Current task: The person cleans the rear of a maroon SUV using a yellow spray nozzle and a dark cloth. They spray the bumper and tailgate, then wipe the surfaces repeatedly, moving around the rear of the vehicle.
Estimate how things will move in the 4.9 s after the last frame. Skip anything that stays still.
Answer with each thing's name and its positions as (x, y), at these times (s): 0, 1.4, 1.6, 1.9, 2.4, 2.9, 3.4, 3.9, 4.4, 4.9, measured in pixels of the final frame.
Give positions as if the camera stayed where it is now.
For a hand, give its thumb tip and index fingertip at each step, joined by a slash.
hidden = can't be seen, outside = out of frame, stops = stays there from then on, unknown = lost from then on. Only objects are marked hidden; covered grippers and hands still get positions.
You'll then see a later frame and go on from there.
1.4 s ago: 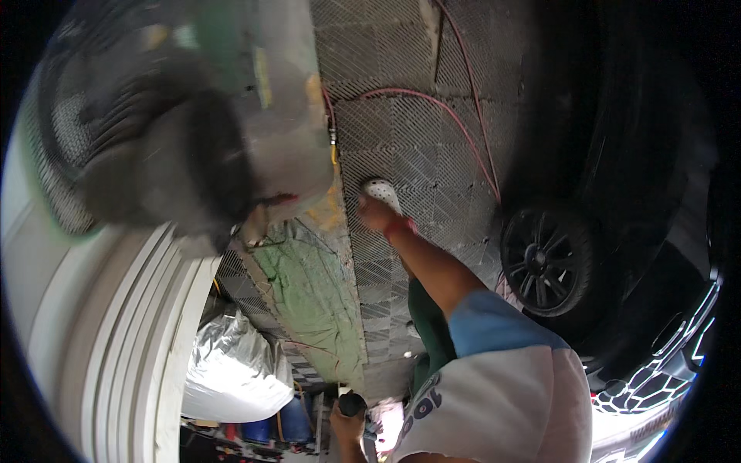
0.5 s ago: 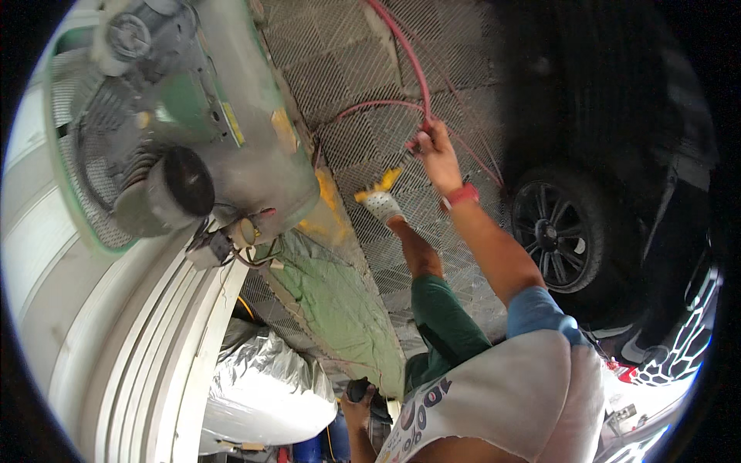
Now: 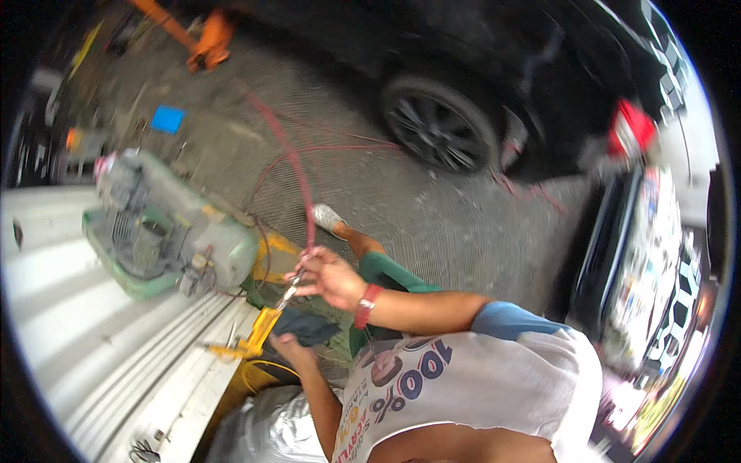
yellow spray nozzle: (257, 335) hidden outside (642, 362) (705, 229) (701, 156) (657, 120) (652, 121) (669, 110) (671, 117)
dark gray cloth: (304, 325) (527, 261) (543, 243) (578, 214) (626, 164) (625, 114) (619, 76) (632, 68) (656, 99) (661, 108)
red air hose: (299, 168) hidden (600, 309) (649, 264) (701, 202) (674, 144) (656, 144) (654, 132) stops
left hand: (280, 332)/(273, 320) (548, 241)/(526, 237) (563, 223)/(541, 219) (588, 205)/(577, 203) (633, 159)/(625, 158) (628, 106)/(622, 108) (624, 70)/(617, 71) (637, 67)/(631, 67) (658, 103)/(658, 105) (665, 115)/(664, 118)

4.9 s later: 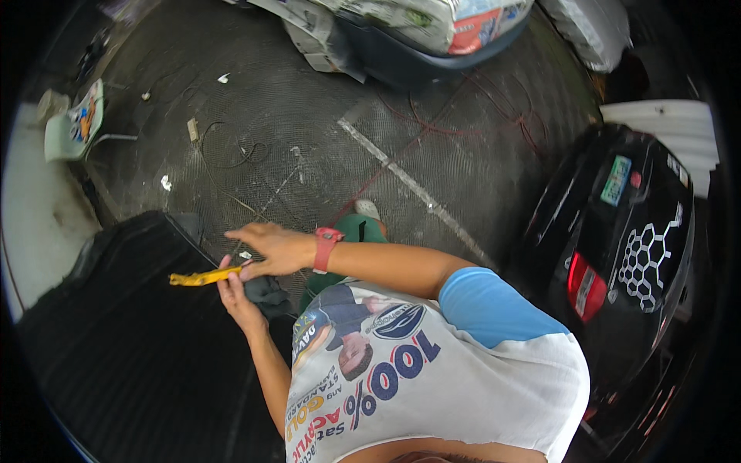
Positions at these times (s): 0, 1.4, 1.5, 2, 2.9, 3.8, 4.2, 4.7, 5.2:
yellow spray nozzle: (206, 277) (100, 204) (118, 206) (159, 226) (135, 160) outside outside outside hidden
dark gray cloth: (266, 294) (167, 281) (169, 260) (203, 257) (172, 184) (112, 75) (99, 59) stops
red air hose: (368, 185) (363, 216) (356, 215) (326, 282) (248, 176) (153, 18) outside outside hidden
left hand: (230, 274)/(226, 258) (94, 225)/(110, 193) (112, 212)/(133, 201) (177, 216)/(188, 218) (152, 155)/(158, 155) (99, 69)/(112, 65) (89, 60)/(91, 63) (110, 94)/(110, 106) (98, 61)/(95, 70)
right hand: (245, 272)/(233, 233) (404, 201)/(401, 194) (410, 211)/(410, 202) (330, 354)/(336, 357) (297, 233)/(300, 237) outside outside outside unknown

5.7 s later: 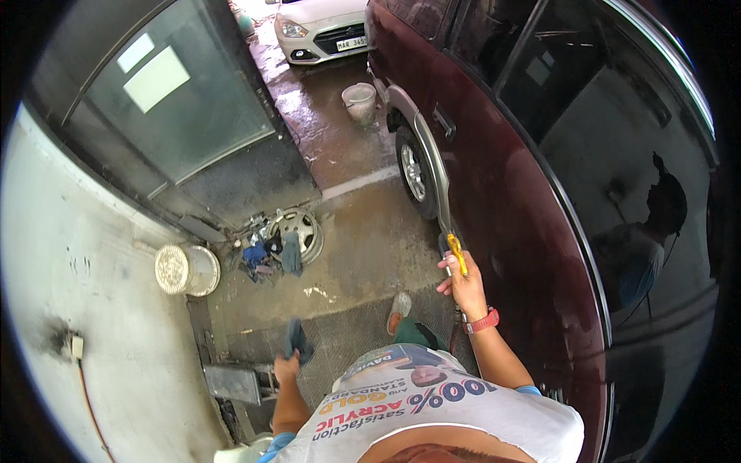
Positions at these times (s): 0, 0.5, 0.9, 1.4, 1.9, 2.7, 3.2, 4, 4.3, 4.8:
yellow spray nozzle: (456, 252) (437, 119) (428, 63) (404, 38) (393, 25) outside outside (388, 54) (381, 68) (367, 91)
dark gray cloth: (298, 341) (308, 330) (307, 196) (356, 65) (392, 36) outside outside (418, 45) (446, 66) (425, 135)
red air hose: (453, 336) (419, 195) (380, 116) (369, 68) (358, 38) (342, 3) (342, 7) (349, 53) (357, 61) (356, 81)
left hand: (297, 354)/(282, 358) (315, 325)/(313, 330) (298, 189)/(303, 193) (342, 59)/(353, 63) (392, 49)/(397, 41) outside outside (406, 52)/(412, 50) (430, 75)/(442, 74) (419, 136)/(427, 143)
right hand: (450, 255)/(447, 263) (434, 117)/(428, 129) (427, 59)/(422, 66) (404, 34)/(400, 41) (389, 21)/(389, 31) outside outside/(370, 1) (385, 50)/(388, 56) (379, 64)/(386, 72) (367, 87)/(370, 94)

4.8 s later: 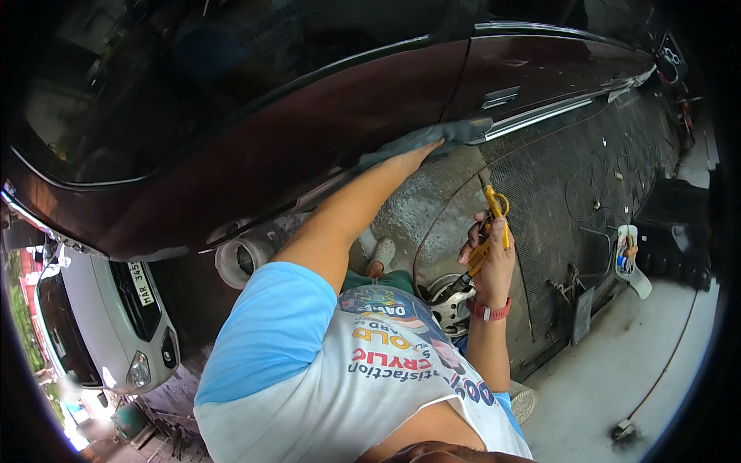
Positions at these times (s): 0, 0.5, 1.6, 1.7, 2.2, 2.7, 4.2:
yellow spray nozzle: (493, 215) (476, 128) (464, 156) (461, 152) (440, 153) (417, 190) (419, 162)
dark gray cloth: (426, 138) (372, 148) (191, 227) (170, 244) (396, 61) (181, 254) (391, 207)
red air hose: (419, 249) (423, 242) (387, 253) (386, 257) (369, 270) (358, 258) (428, 265)
left hand: (425, 147)/(448, 136) (367, 167)/(387, 149) (201, 211)/(175, 214) (172, 230)/(151, 239) (414, 97)/(406, 70) (160, 246)/(142, 265) (367, 188)/(385, 188)
right hand: (500, 214)/(475, 214) (482, 126)/(458, 133) (478, 157)/(446, 161) (474, 157)/(444, 162) (460, 167)/(423, 165) (424, 198)/(411, 200) (412, 163)/(414, 176)

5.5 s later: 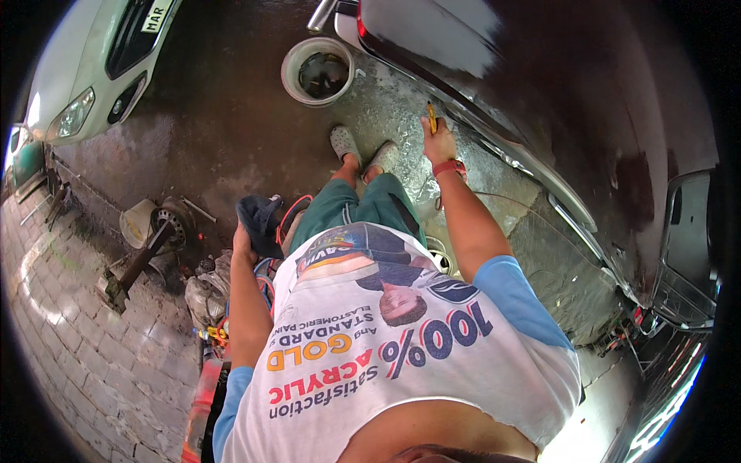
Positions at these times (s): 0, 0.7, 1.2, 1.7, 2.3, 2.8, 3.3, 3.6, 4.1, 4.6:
yellow spray nozzle: (432, 118) (489, 151) (419, 101) (361, 62) (375, 79) (446, 116) (390, 81) (365, 64) (353, 24) (356, 56)
dark gray cloth: (261, 222) (284, 213) (256, 213) (202, 190) (220, 122) (252, 91) (241, 124) (238, 117) (222, 88) (245, 63)
red air hose: (492, 194) (446, 219) (471, 182) (345, 153) (399, 144) (373, 183) (436, 174) (422, 160) (385, 118) (398, 115)
left hand: (241, 208)/(261, 208) (263, 194)/(282, 199) (237, 198)/(256, 204) (187, 172)/(206, 177) (197, 103)/(224, 106) (215, 64)/(257, 68) (195, 105)/(240, 98) (195, 96)/(239, 90) (190, 68)/(227, 68) (242, 46)/(255, 54)
right hand: (425, 118)/(435, 128) (482, 147)/(480, 156) (409, 103)/(420, 112) (348, 56)/(361, 71) (362, 71)/(366, 86) (444, 108)/(428, 115) (379, 76)/(378, 88) (351, 60)/(357, 76) (338, 19)/(351, 36) (343, 48)/(352, 66)

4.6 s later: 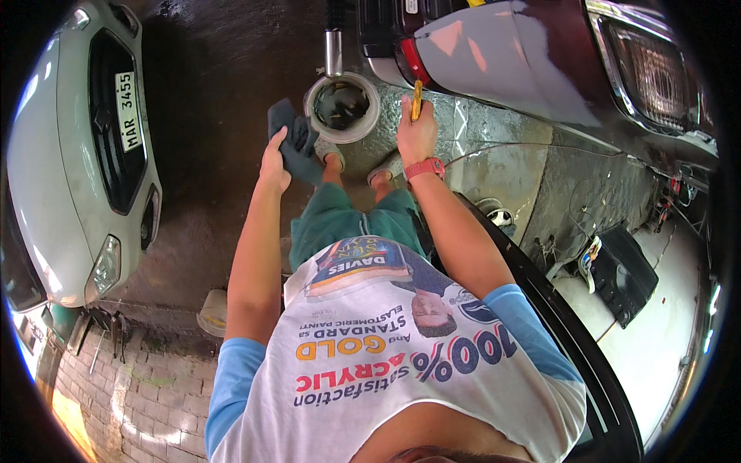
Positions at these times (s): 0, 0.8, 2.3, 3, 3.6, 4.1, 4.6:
yellow spray nozzle: (417, 101) (501, 141) (499, 165) (465, 144) (526, 171) (510, 150) (558, 148)
dark gray cloth: (295, 141) (385, 55) (367, 48) (383, 45) (470, 103) (456, 99) (458, 126)
red air hose: (480, 148) (475, 201) (471, 205) (513, 144) (499, 213) (539, 190) (560, 186)
left hand: (285, 126)/(297, 125) (387, 49)/(385, 41) (391, 39)/(384, 32) (409, 65)/(403, 43) (493, 110)/(476, 98) (470, 105)/(451, 90) (457, 96)/(461, 96)
right hand: (403, 98)/(414, 110) (498, 138)/(485, 146) (497, 168)/(485, 172) (460, 146)/(450, 152) (524, 172)/(511, 177) (511, 151)/(495, 160) (562, 145)/(545, 143)

